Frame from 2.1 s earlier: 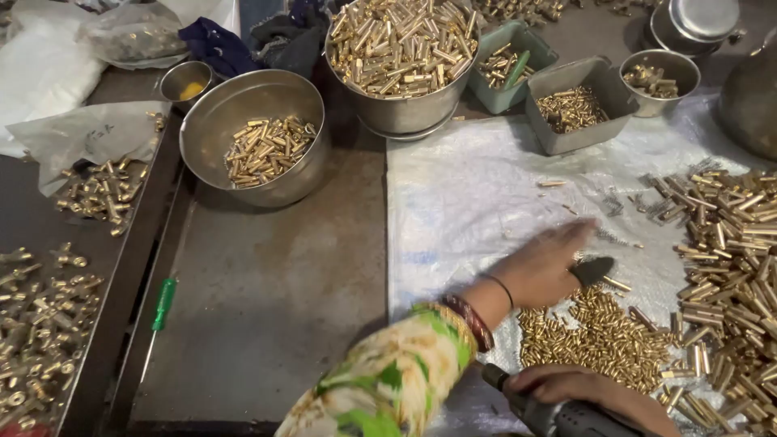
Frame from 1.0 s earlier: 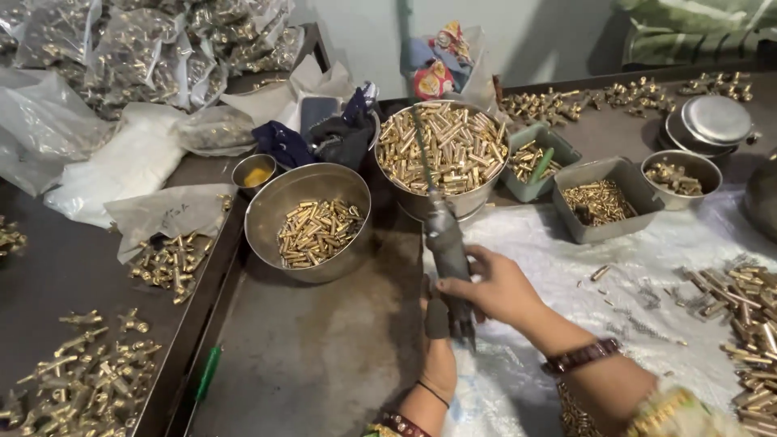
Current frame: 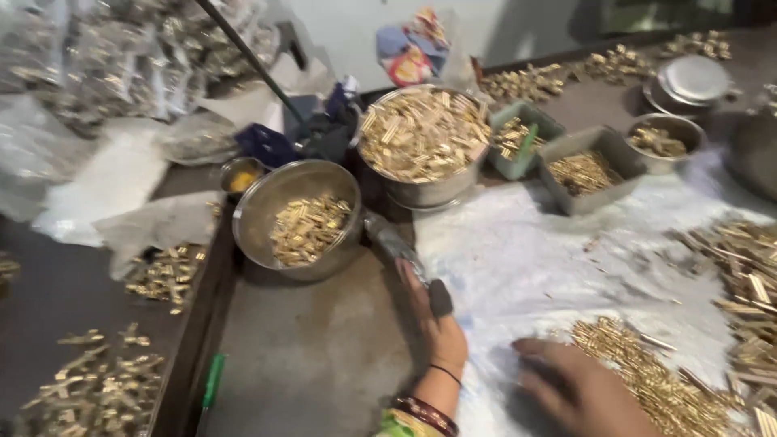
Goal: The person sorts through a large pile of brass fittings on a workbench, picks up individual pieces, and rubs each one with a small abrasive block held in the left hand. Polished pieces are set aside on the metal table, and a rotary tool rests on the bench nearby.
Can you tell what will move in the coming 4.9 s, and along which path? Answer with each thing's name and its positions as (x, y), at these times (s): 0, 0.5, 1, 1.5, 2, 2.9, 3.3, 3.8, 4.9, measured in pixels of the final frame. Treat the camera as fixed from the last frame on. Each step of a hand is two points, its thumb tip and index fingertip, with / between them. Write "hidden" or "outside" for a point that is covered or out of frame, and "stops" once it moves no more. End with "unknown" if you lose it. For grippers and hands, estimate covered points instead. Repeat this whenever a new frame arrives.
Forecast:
large steel bowl: (755, 152) (755, 152) (755, 152) (755, 152) (755, 152) outside outside outside (762, 268)
heap of dark brass fittings: hidden outside outside outside outside outside outside (718, 239) (729, 185)
left hand: (436, 286)/(405, 263) (503, 312)/(465, 274) (609, 403)/(593, 327) (631, 351)/(629, 282) (709, 277)/(717, 219) (676, 234)/(670, 213) (635, 207)/(634, 189) (589, 223)/(589, 213) (609, 229)/(600, 214)
right hand: (516, 379)/(513, 346) (672, 431)/(628, 366) outside outside (720, 242)/(716, 234) outside outside outside outside

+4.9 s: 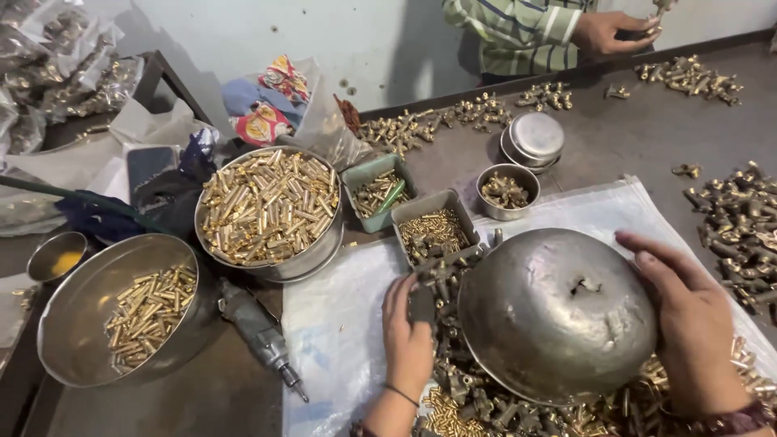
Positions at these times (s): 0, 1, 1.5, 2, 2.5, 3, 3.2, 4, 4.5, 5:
large steel bowl: (559, 316) (605, 203) (626, 152) (620, 167) stops
left hand: (421, 295)/(421, 272) (435, 229)/(458, 187) (406, 230)/(407, 231) (363, 216)/(373, 196) (395, 228)/(395, 228) (422, 223)/(421, 226) (445, 241)/(448, 228) outside/(400, 403) outside outside

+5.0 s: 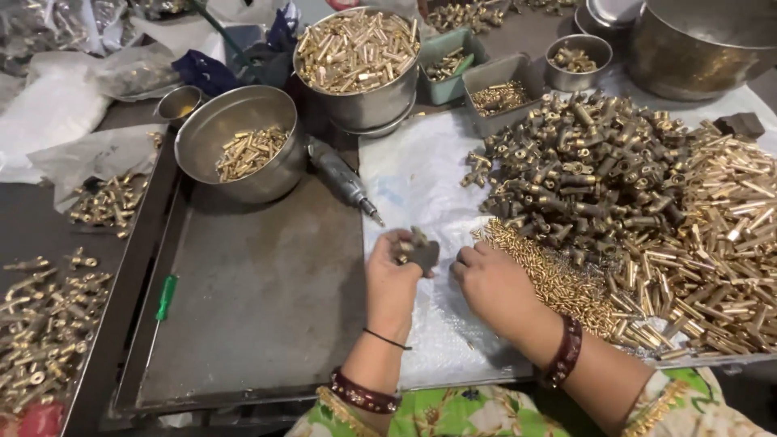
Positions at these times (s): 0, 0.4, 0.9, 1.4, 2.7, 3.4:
handful of brass fittings: (410, 248) (499, 316) (500, 322) (471, 312) (473, 316) (456, 332)
left hand: (426, 251)/(416, 233) (504, 337)/(506, 305) (509, 341)/(513, 312) (486, 322)/(490, 302) (482, 336)/(492, 309) (460, 306)/(471, 323)
right hand: (466, 282)/(460, 275) (530, 311)/(520, 296) (538, 320)/(528, 309) (520, 339)/(523, 321) (498, 293)/(487, 286) (481, 297)/(472, 283)

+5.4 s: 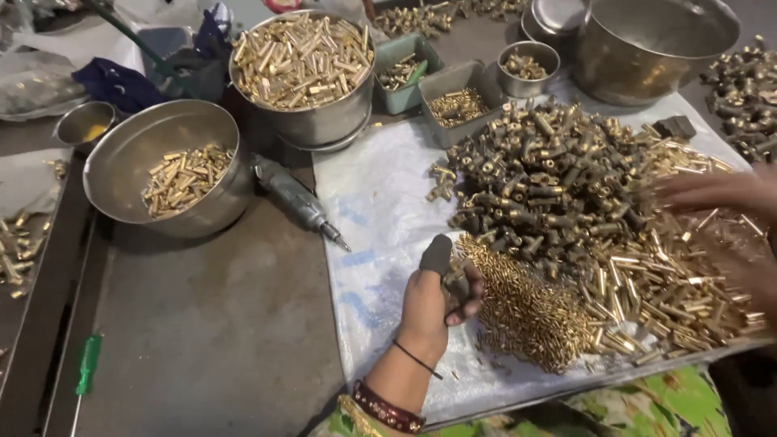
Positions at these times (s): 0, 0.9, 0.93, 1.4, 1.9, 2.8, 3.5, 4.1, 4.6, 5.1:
handful of brass fittings: (455, 285) (473, 305) (472, 306) (470, 300) (460, 284) (453, 293) (472, 294) (491, 305) (469, 282) (501, 305)
left hand: (438, 243)/(472, 279) (465, 270)/(483, 291) (464, 272)/(482, 291) (462, 275)/(484, 283) (466, 288)/(481, 264) (451, 254)/(463, 265) (491, 303)/(500, 287) (493, 323)/(506, 292) (475, 299)/(495, 274) (498, 327)/(513, 307)
right hand: (691, 230)/(667, 218) (494, 298)/(499, 270) (520, 282)/(538, 244) unknown

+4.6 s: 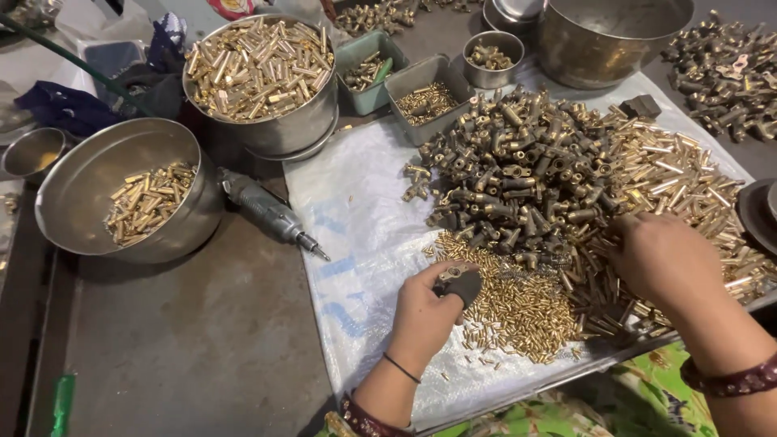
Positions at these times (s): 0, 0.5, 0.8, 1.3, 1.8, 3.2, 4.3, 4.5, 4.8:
handful of brass fittings: (450, 278) (484, 299) (486, 306) (429, 286) (425, 286) (447, 307) (433, 266) (430, 257) (433, 272)
left hand: (459, 294)/(476, 267) (484, 321)/(496, 299) (494, 329)/(507, 308) (428, 256)/(446, 280) (403, 244)/(439, 272) (453, 269)/(467, 283) (455, 273)/(440, 246) (438, 271)/(438, 241) (442, 280)/(453, 250)
right hand: (609, 245)/(615, 234) (514, 279)/(508, 272) (509, 289)/(506, 286) (501, 258)/(498, 246) (460, 320)/(451, 304) (581, 229)/(581, 202) (647, 239)/(669, 192) (655, 269)/(654, 216) (534, 300)/(526, 275)

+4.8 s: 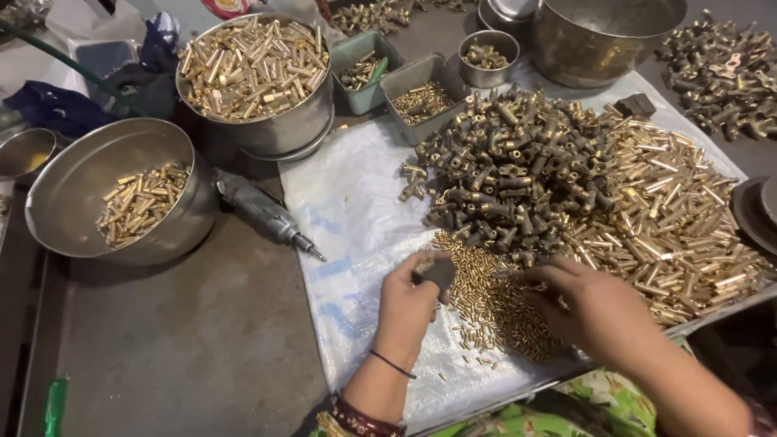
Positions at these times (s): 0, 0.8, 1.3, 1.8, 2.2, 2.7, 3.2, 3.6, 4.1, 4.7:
handful of brass fittings: (425, 274) (476, 308) (460, 295) (461, 291) (463, 299) (467, 300) (469, 306) (450, 307) (419, 293) (439, 313)
left hand: (435, 283)/(445, 253) (487, 323)/(493, 293) (482, 308)/(479, 293) (479, 301)/(485, 285) (473, 314)/(485, 288) (485, 312)/(483, 287) (486, 323)/(490, 306) (457, 280)/(473, 296) (407, 251)/(437, 277) (432, 271)/(453, 285)
right hand: (526, 302)/(519, 277) (506, 303)/(505, 290) (606, 206)/(621, 199) (618, 228)/(635, 225) (521, 270)/(516, 243) (501, 286)/(492, 271) (501, 293)/(490, 278) (510, 277)/(508, 247) (481, 333)/(459, 317) (478, 294)/(470, 276)

